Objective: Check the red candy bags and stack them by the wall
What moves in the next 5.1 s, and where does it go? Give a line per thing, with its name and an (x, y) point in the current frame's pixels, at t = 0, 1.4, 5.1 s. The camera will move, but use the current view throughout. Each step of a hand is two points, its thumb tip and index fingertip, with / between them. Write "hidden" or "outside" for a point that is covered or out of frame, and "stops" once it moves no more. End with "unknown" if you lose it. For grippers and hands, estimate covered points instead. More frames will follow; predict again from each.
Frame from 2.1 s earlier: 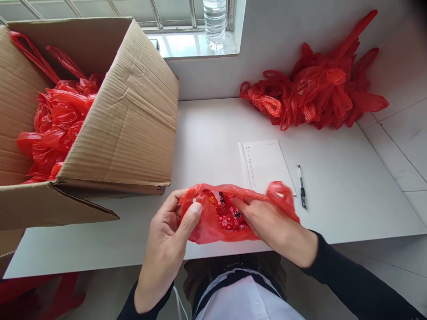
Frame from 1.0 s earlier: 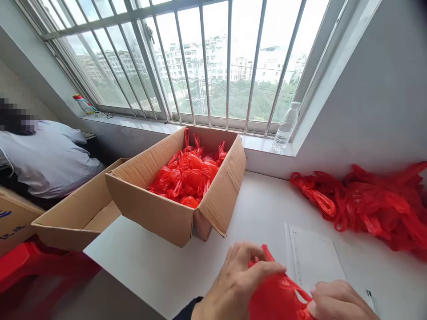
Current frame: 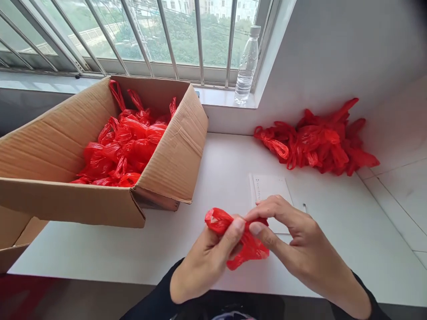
red plastic candy bag: (242, 240) (237, 237) (84, 158)
left hand: (242, 220)/(251, 239) (226, 249)/(230, 222) (219, 199)/(224, 193)
right hand: (254, 232)/(246, 226) (257, 230)/(250, 212) (274, 149)/(270, 144)

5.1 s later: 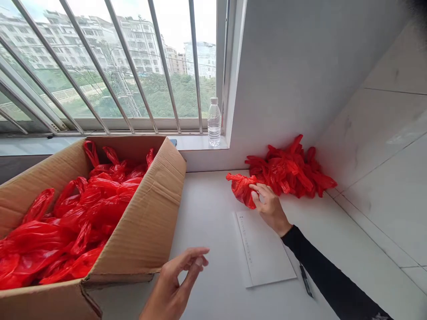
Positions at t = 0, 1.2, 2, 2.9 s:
red plastic candy bag: (244, 190) (240, 289) (238, 285) (239, 293)
left hand: (201, 267)/(208, 256) (226, 300)/(227, 268) (228, 300)/(227, 267) (220, 293)/(217, 279)
right hand: (252, 192)/(247, 186) (256, 285)/(248, 273) (254, 297)/(252, 286) (266, 288)/(273, 298)

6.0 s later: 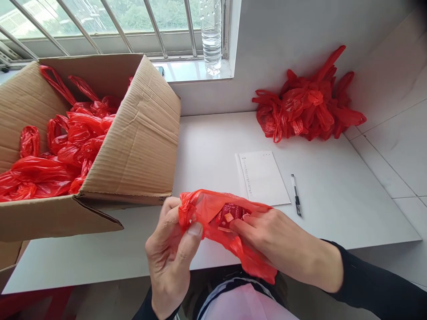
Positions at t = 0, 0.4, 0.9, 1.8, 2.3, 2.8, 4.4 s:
red plastic candy bag: (225, 224) (227, 225) (238, 227) (238, 227) (233, 228) (228, 238) (235, 204)
left hand: (194, 222)/(200, 219) (191, 234)/(194, 207) (223, 243)/(236, 242) (224, 243)/(235, 238) (248, 233)/(247, 218) (213, 206)/(241, 235) unknown
right hand: (244, 233)/(240, 240) (245, 292)/(254, 268) (256, 262)/(254, 217) (244, 234)/(237, 225) unknown

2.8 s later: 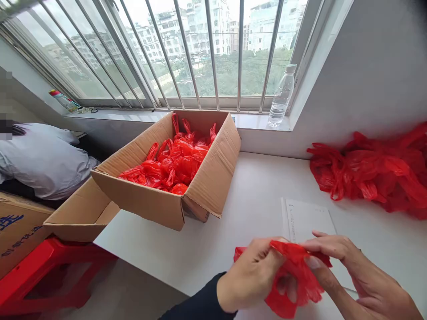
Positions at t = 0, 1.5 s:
red plastic candy bag: (290, 276) (295, 245)
right hand: (309, 265)/(302, 250) (310, 228)/(289, 223)

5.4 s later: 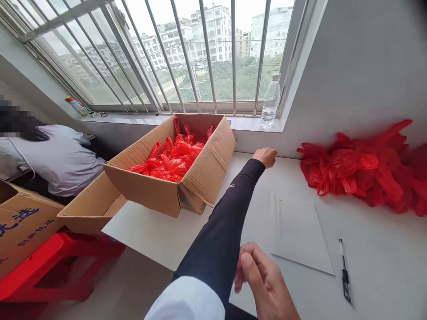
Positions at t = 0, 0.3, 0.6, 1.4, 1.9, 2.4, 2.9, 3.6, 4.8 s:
right hand: (240, 250)/(239, 276) (247, 231)/(249, 257) (257, 200)/(261, 218) (235, 189)/(235, 195) (251, 211)/(249, 223) (255, 200)/(255, 216) (292, 165)/(287, 175) (363, 139)/(352, 150) (319, 136)/(320, 145)

